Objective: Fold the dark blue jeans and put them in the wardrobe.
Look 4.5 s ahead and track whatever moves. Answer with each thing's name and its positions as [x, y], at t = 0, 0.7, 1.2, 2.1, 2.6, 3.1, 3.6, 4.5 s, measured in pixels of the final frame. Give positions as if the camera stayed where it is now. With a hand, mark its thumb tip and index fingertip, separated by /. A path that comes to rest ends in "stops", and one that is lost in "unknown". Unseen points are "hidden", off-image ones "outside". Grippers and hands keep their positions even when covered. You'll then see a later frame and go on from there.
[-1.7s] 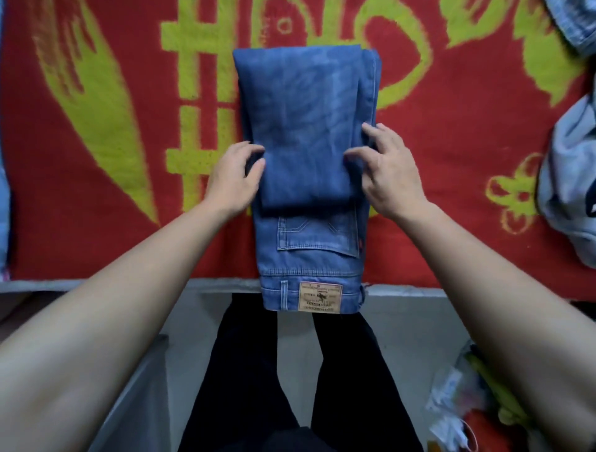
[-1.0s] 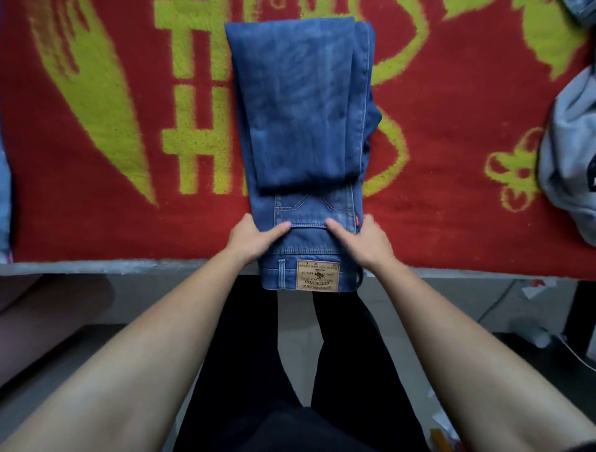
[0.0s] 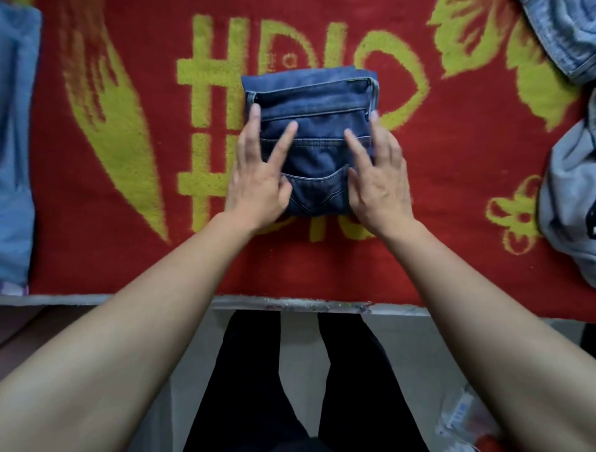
dark blue jeans: [312, 142] [311, 134] [312, 138] [218, 399] hidden hidden hidden hidden
left hand: [283, 178]/[286, 121] [295, 167]/[294, 126] [288, 205]/[301, 150] outside/[178, 410] unknown
right hand: [353, 169]/[354, 130] [331, 214]/[332, 160] [344, 193]/[329, 150] [289, 439]/[224, 361] unknown

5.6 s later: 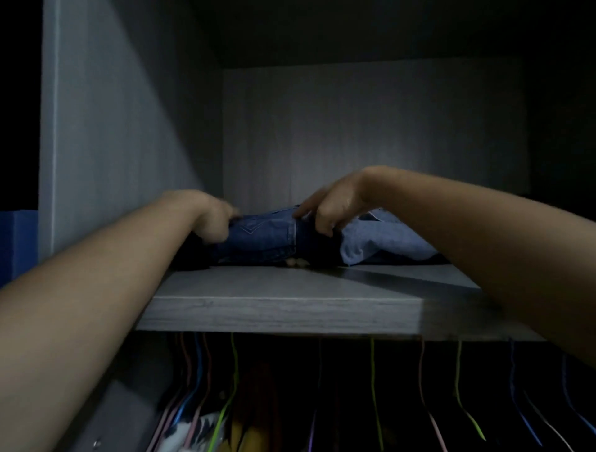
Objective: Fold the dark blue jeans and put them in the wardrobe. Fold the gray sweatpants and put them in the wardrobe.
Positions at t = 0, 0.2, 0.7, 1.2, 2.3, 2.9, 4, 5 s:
left hand: [219, 242]/[239, 217] [259, 173]/[262, 144] [418, 170]/[390, 125] unknown
right hand: [330, 233]/[302, 225] [348, 193]/[343, 171] outside unknown

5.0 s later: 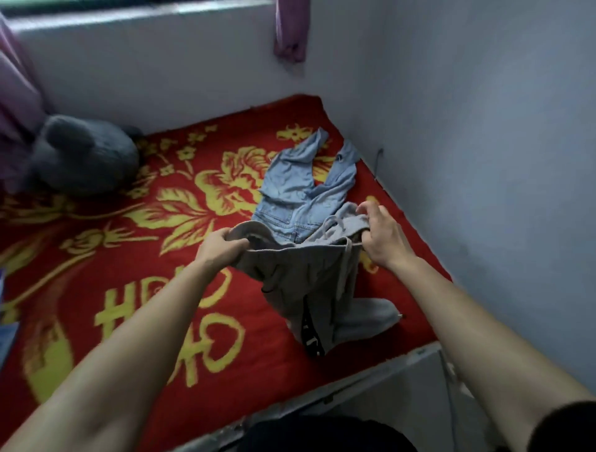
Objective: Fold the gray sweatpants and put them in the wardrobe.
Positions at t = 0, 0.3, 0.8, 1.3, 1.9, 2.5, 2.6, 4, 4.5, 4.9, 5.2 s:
gray sweatpants: [312, 280] [303, 285] [327, 324] outside outside outside outside [42, 317] [86, 84] outside [130, 191]
left hand: [245, 245]/[243, 242] [155, 214]/[169, 204] [176, 261]/[169, 236] [161, 278]/[160, 240] [5, 430]/[7, 420] unknown
right hand: [369, 232]/[358, 212] [362, 192]/[345, 185] [352, 191]/[357, 193] [255, 319]/[256, 271] [299, 268]/[288, 236] [168, 62]/outside [157, 25]/outside outside outside outside [223, 153]/[221, 146]

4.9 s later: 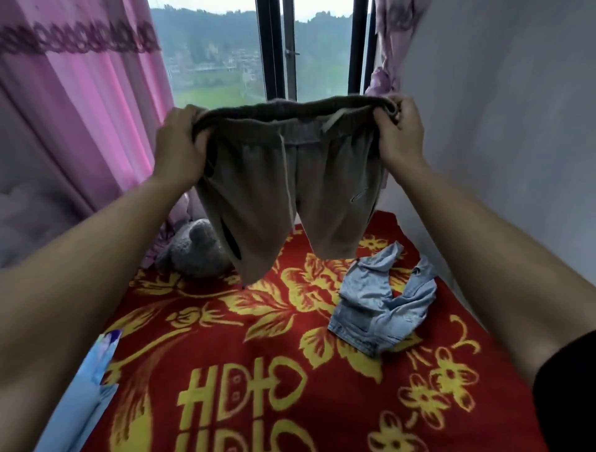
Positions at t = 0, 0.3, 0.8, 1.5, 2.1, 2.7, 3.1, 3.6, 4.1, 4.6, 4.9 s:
gray sweatpants: [293, 182] [293, 304] [288, 422] outside outside outside outside outside outside outside outside
left hand: [203, 131]/[204, 122] [227, 330]/[227, 321] outside outside outside outside outside outside outside outside outside
right hand: [376, 109]/[377, 103] [363, 289]/[361, 283] outside outside outside outside outside outside outside outside outside

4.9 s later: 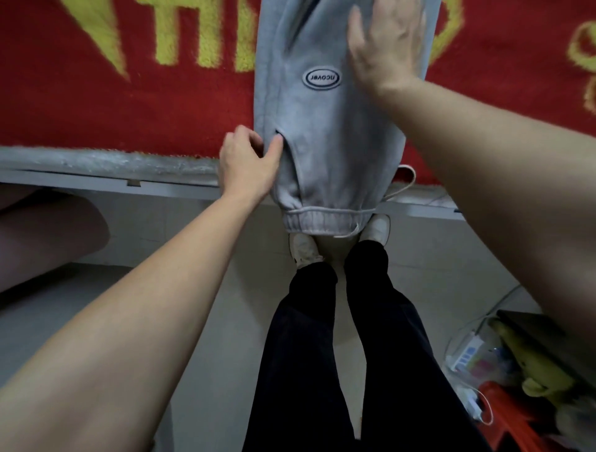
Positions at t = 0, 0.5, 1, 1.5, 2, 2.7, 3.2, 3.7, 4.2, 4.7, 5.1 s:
gray sweatpants: [333, 107] [342, 70] [350, 4] outside outside outside outside outside outside outside outside
left hand: [278, 137]/[261, 146] outside outside outside outside outside outside outside outside outside outside
right hand: [363, 7]/outside [370, 23]/outside [372, 11]/outside outside outside outside outside outside outside outside outside

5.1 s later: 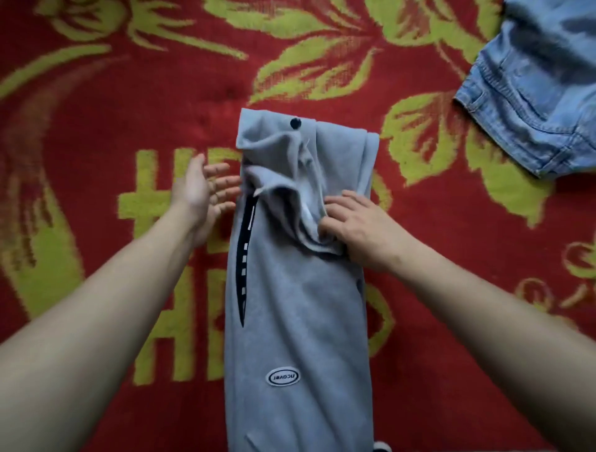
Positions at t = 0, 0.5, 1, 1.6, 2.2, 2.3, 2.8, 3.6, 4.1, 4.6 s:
gray sweatpants: [300, 280] [301, 287] [302, 292] [300, 309] [301, 294] [299, 295] [302, 291] [302, 297] [300, 380] [299, 388]
left hand: [204, 157]/[233, 169] [234, 153]/[256, 184] [250, 177]/[248, 185] [267, 235]/[251, 223] [257, 128]/[260, 141] [247, 131]/[242, 137] [277, 210]/[269, 178] [256, 173]/[252, 148] [220, 390]/[236, 370] [293, 336]/[282, 282]
right hand: [340, 233]/[330, 229] [331, 256]/[321, 258] [335, 223]/[353, 232] [352, 246]/[351, 240] [382, 131]/[383, 140] [374, 136]/[388, 129] [323, 231]/[342, 192] [365, 178]/[369, 153] [378, 386]/[355, 360] [328, 351]/[339, 297]

